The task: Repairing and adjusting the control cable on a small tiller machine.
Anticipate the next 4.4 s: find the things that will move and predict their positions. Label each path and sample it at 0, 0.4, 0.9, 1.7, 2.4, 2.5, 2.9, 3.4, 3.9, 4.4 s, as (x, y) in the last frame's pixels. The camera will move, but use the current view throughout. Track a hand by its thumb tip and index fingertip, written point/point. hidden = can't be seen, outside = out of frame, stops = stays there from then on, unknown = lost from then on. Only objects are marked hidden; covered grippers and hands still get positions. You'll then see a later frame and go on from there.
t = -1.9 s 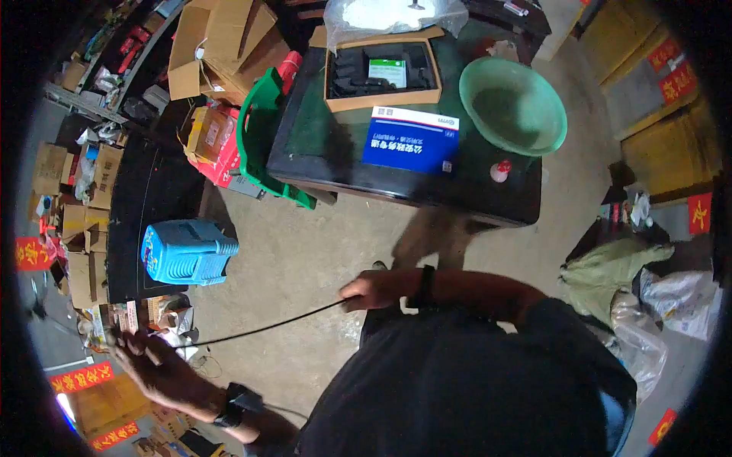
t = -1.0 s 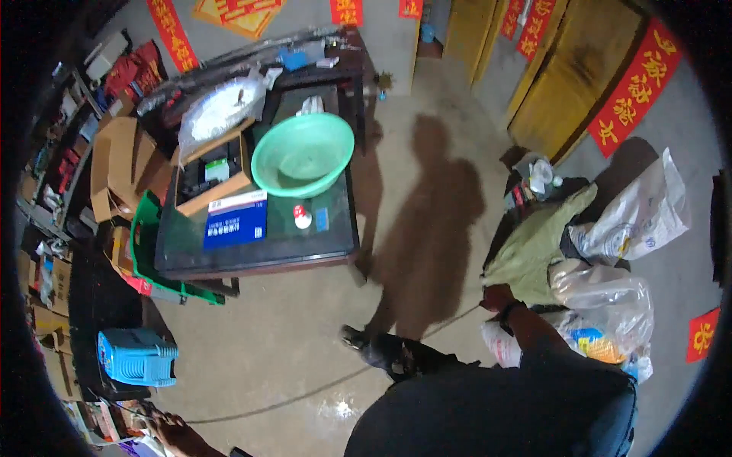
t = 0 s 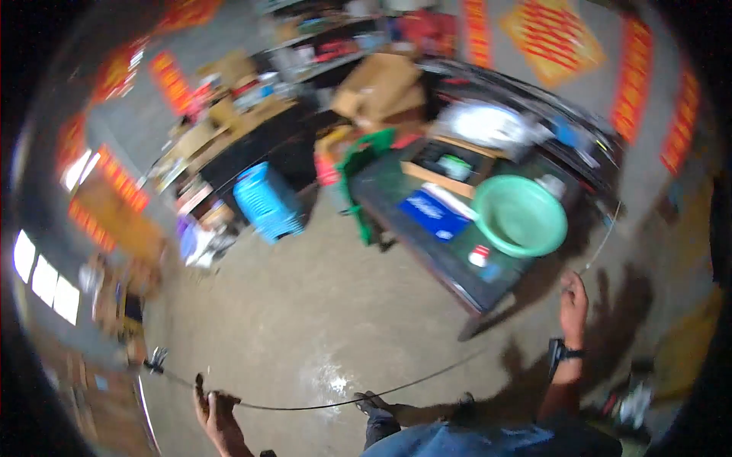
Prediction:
black control cable with metal throttle lever: (156, 361) (159, 392) (133, 371) (114, 309) (109, 259) (109, 257) (110, 242) (112, 225) (127, 202) (133, 178)
small silver clamp bolt: hidden hidden hidden (107, 296) (111, 254) (111, 253) (117, 231) (123, 214) (128, 201) (134, 176)
left hand: (213, 393)/(200, 375) (173, 399)/(172, 391) (128, 369)/(129, 364) (104, 304)/(109, 303) (105, 254)/(109, 259) (105, 254)/(110, 258) (107, 241)/(112, 242) (111, 224)/(114, 224) (126, 201)/(129, 200) (133, 179)/(135, 176)
right hand: (567, 290)/(569, 273) (301, 260)/(300, 256) (191, 271)/(191, 267) (139, 257)/(142, 259) (112, 253)/(113, 256) (112, 253)/(113, 255) (117, 233)/(117, 234) (142, 196)/(146, 192) (146, 206)/(150, 203) (156, 199)/(159, 200)

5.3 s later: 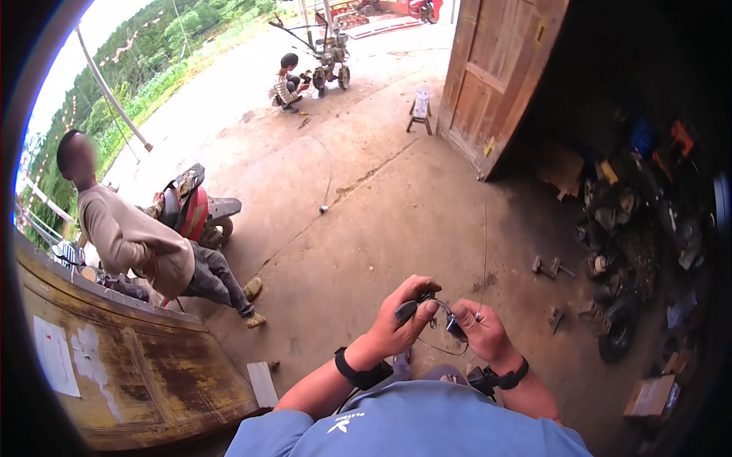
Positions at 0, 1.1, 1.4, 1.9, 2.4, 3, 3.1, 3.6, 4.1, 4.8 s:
black control cable with metal throttle lever: (423, 302) (372, 52) (369, 35) (363, 18) (355, 11) (355, 9) stops
small silver clamp bolt: hidden (384, 52) (379, 36) (371, 19) (360, 11) (359, 8) stops
left hand: (436, 307)/(438, 290) (372, 47)/(375, 51) (370, 30)/(372, 34) (363, 15)/(365, 19) (352, 11)/(355, 14) (351, 7)/(351, 11) (351, 6)/(352, 10) stops
right hand: (460, 310)/(453, 329) (385, 49)/(384, 54) (380, 35)/(380, 40) (372, 18)/(371, 20) (361, 9)/(361, 13) (362, 8)/(361, 10) stops

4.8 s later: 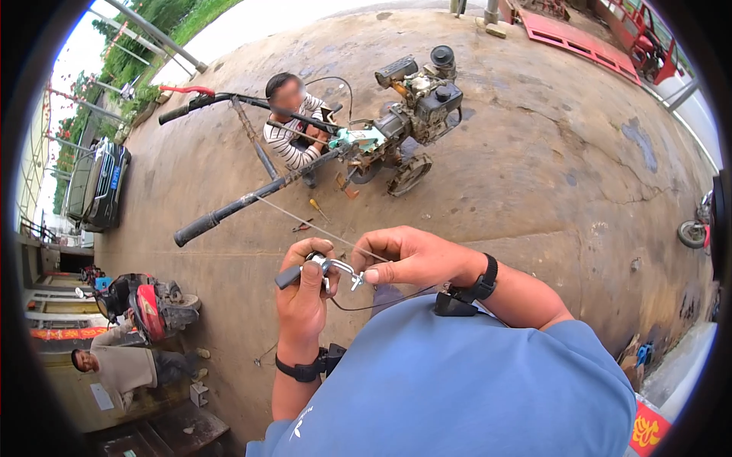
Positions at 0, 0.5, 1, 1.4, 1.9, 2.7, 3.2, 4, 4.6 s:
black control cable with metal throttle lever: (319, 266) (318, 259) (319, 258) (312, 259) (307, 263) (307, 256) (303, 259) (299, 258) (297, 259)
small silver clamp bolt: (358, 281) (357, 275) (360, 274) (357, 272) (350, 269) (351, 262) (346, 262) (340, 268) (340, 270)
left hand: (307, 263)/(325, 246) (309, 257)/(325, 237) (315, 259)/(325, 237) (313, 265)/(322, 238) (309, 268)/(314, 239) (311, 264)/(315, 236) (303, 263)/(309, 237) (292, 262)/(307, 235) (292, 264)/(305, 238)
right hand: (363, 269)/(360, 279) (360, 257)/(367, 274) (356, 260)/(367, 277) (357, 263)/(358, 274) (352, 251)/(351, 264) (351, 246)/(352, 260) (351, 252)/(352, 261) (342, 256)/(347, 268) (342, 264)/(341, 268)

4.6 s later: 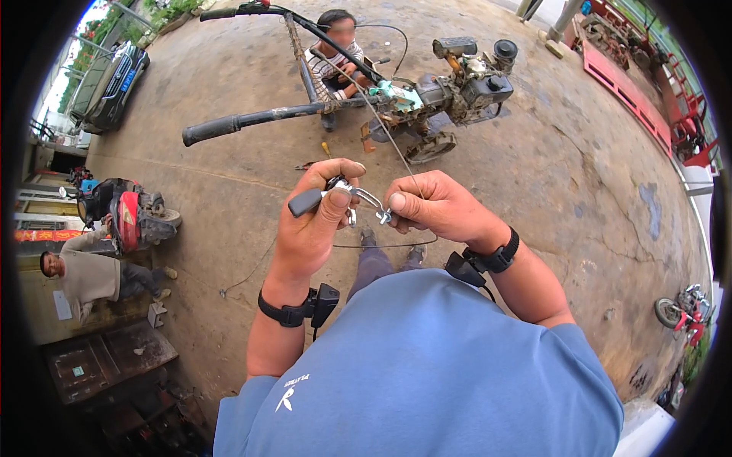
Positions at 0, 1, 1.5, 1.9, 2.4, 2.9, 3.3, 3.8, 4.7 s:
black control cable with metal throttle lever: (342, 189) (358, 189) (340, 192) (341, 189) (338, 188) (337, 190) (342, 192) (321, 189) (360, 189)
small silver clamp bolt: (385, 216) (402, 215) (389, 219) (387, 211) (388, 210) (389, 215) (391, 218) (368, 212) hidden
left hand: (343, 190)/(356, 168) (366, 193)/(374, 168) (348, 197)/(357, 174) (346, 192)/(358, 173) (350, 190)/(357, 170) (345, 191)/(355, 170) (350, 195)/(359, 173) (327, 192)/(339, 171) (343, 177)/(362, 162)
right hand: (392, 209)/(384, 214) (404, 191)/(407, 218) (389, 206)/(386, 224) (392, 199)/(385, 215) (391, 192)/(390, 216) (387, 202)/(386, 222) (389, 198)/(387, 217) (368, 193)/(379, 217) (401, 199)/(397, 221)

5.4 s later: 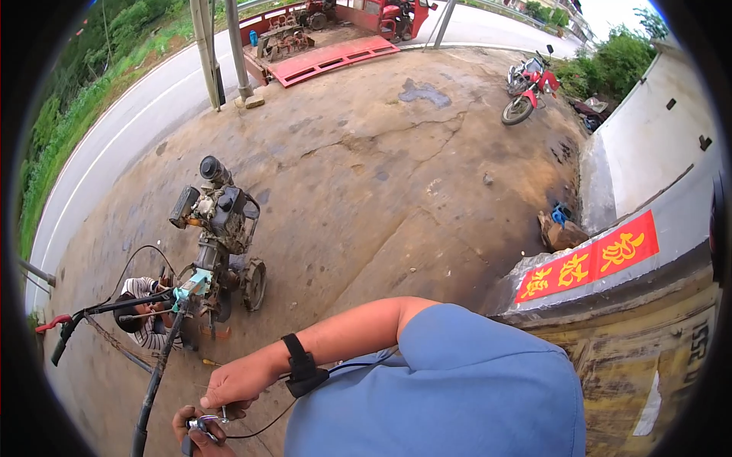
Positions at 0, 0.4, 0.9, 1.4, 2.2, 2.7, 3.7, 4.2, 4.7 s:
black control cable with metal throttle lever: (199, 425) (200, 440) (184, 436) (152, 433) (135, 405) (127, 413) (143, 405) (149, 404) (150, 407)
left hand: (188, 430)/(188, 405) (192, 443)/(188, 420) (170, 438)/(171, 425) (155, 433)/(139, 422) (141, 419)/(123, 404) (133, 412)/(117, 403) (155, 413)/(135, 414) (166, 416)/(148, 410) (160, 420)/(145, 410)
right hand: (210, 410)/(236, 412) (223, 425)/(226, 423) (206, 381)/(203, 386) (168, 414)/(169, 410) (132, 396)/(143, 404) (119, 393)/(141, 407) (150, 406)/(142, 401) (151, 401)/(141, 402) (154, 401)/(141, 403)

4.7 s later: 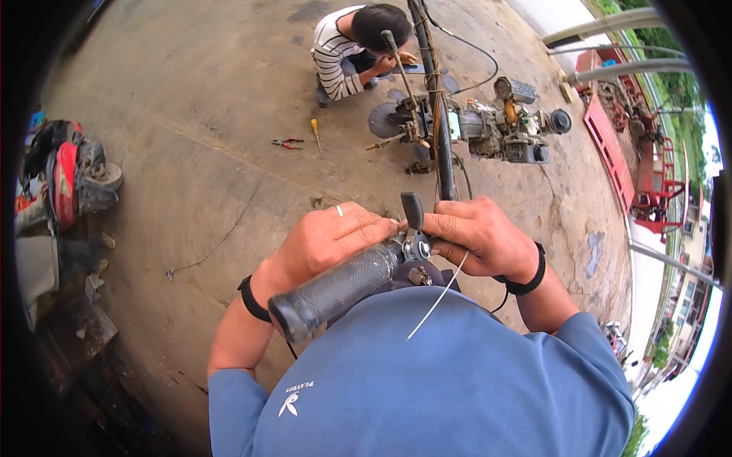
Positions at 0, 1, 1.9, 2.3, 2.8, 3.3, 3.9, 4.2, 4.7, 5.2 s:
black control cable with metal throttle lever: (416, 243) (417, 234) (408, 209) (424, 232) (427, 243) (430, 247) (427, 247) (431, 250) stops
small silver clamp bolt: hidden hidden hidden hidden hidden hidden (346, 248) (355, 247) (369, 246) (384, 244)
left hand: (379, 252)/(391, 224) (386, 250)/(396, 227) (389, 242)/(398, 223) (376, 245)/(393, 233) (379, 256)/(394, 237) (348, 271)/(364, 259) (346, 258)/(354, 242) (359, 223)/(378, 214) (372, 217)/(386, 208) (382, 233)/(395, 235)
right hand: (434, 250)/(411, 220) (425, 260)/(426, 215) (560, 227)/(558, 233) (448, 290)/(455, 282) (406, 291)/(433, 262) (397, 282)/(447, 246) (392, 283)/(445, 243) (395, 274)/(451, 243) (390, 266)/(452, 240) (392, 266)/(453, 242)

